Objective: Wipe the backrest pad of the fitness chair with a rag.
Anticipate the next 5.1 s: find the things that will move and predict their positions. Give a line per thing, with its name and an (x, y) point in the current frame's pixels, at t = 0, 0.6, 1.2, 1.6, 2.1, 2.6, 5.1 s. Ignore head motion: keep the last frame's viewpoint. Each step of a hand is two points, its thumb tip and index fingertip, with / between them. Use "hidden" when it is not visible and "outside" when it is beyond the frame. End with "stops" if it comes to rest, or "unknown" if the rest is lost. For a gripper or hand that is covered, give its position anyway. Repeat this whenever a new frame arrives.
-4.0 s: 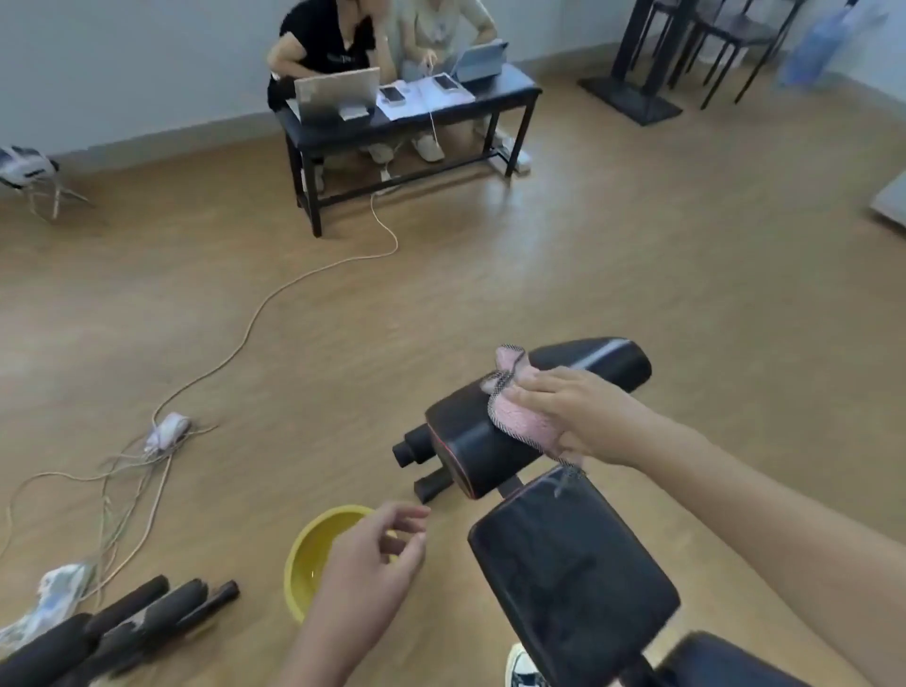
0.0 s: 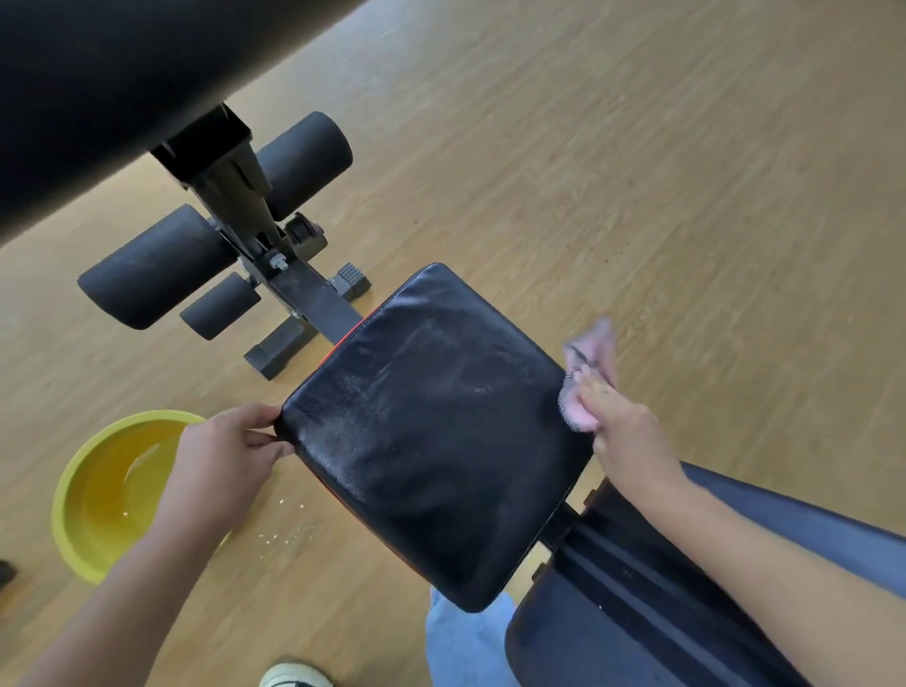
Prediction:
pink rag with checkered trim: (585, 380) (526, 498) (440, 555) (311, 461) (264, 448) (390, 301) (509, 586)
left hand: (288, 449)/(289, 422) (287, 447)/(288, 422) (287, 448)/(289, 416) (281, 451)/(291, 424) (260, 479)/(272, 431) (306, 444)/(293, 402) (300, 444)/(292, 414)
right hand: (583, 422)/(564, 409) (571, 508)/(575, 492) (479, 509)/(469, 530) (357, 456)/(332, 461) (310, 460)/(287, 461) (433, 287)/(415, 294) (531, 539)/(533, 566)

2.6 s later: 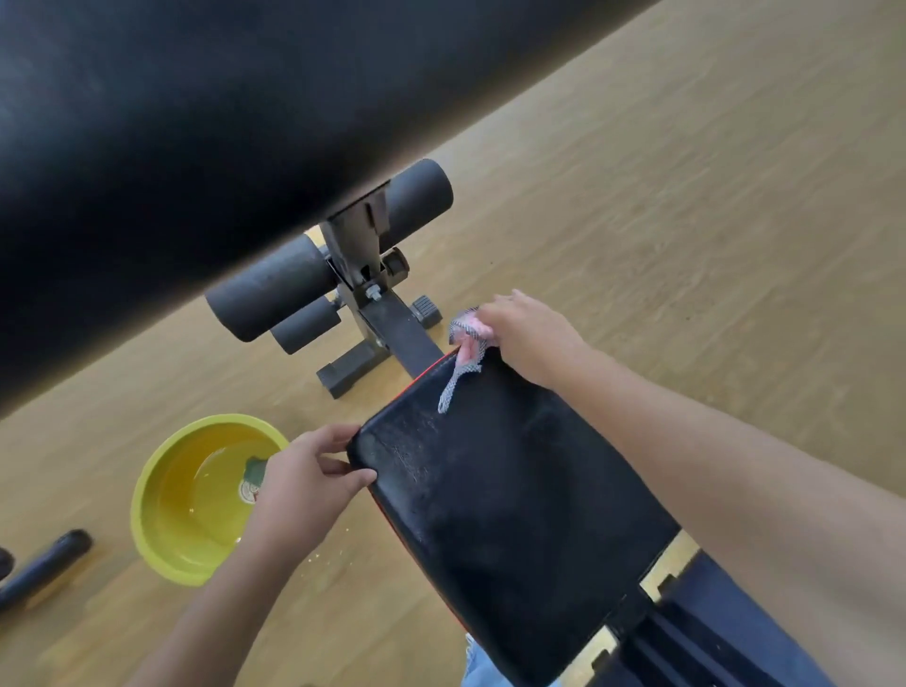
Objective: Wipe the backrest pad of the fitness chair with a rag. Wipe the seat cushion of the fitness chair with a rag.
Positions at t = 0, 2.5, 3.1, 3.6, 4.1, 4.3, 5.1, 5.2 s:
pink rag with checkered trim: (471, 340) (571, 671) (557, 524) (194, 590) outside outside outside outside
left hand: (377, 472)/(370, 429) (370, 472)/(366, 440) (357, 500)/(352, 439) outside/(26, 685) outside outside outside outside
right hand: (517, 331)/(498, 335) (600, 621)/(599, 653) (578, 543)/(561, 488) (219, 616)/(188, 572) outside outside outside outside

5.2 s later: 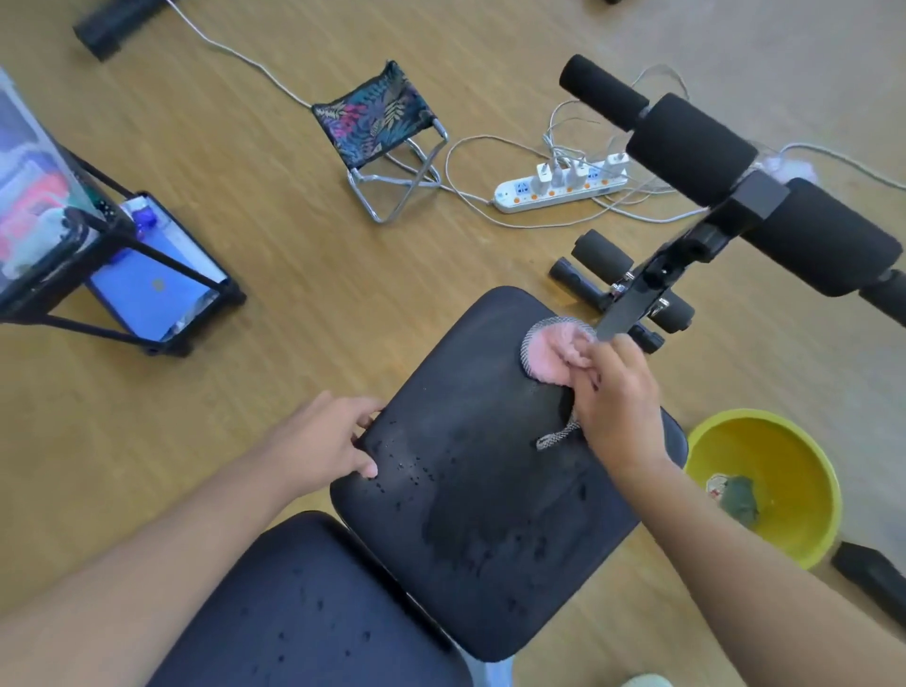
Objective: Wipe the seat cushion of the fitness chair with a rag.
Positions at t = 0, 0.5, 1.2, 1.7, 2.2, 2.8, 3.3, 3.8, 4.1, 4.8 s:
pink rag with checkered trim: (558, 354) (418, 397) (443, 337) (520, 411) (528, 567) (465, 647) (364, 484) (393, 383) (455, 306) (652, 385)
left hand: (372, 472)/(397, 413) (336, 444)/(374, 423) (327, 500)/(349, 463) (339, 476)/(331, 470) (337, 478)/(330, 473) (340, 481)/(334, 476) (298, 445)/(312, 437) (351, 430)/(345, 412) (369, 468)/(373, 433) (370, 473)/(382, 449)
right hand: (592, 362)/(588, 368) (441, 414)/(424, 417) (479, 357)/(472, 359) (533, 434)/(524, 434) (533, 574)/(528, 597) (483, 631)/(485, 664) (375, 532)/(365, 557) (406, 360)/(414, 369) (478, 284)/(477, 297) (679, 396)/(683, 416)

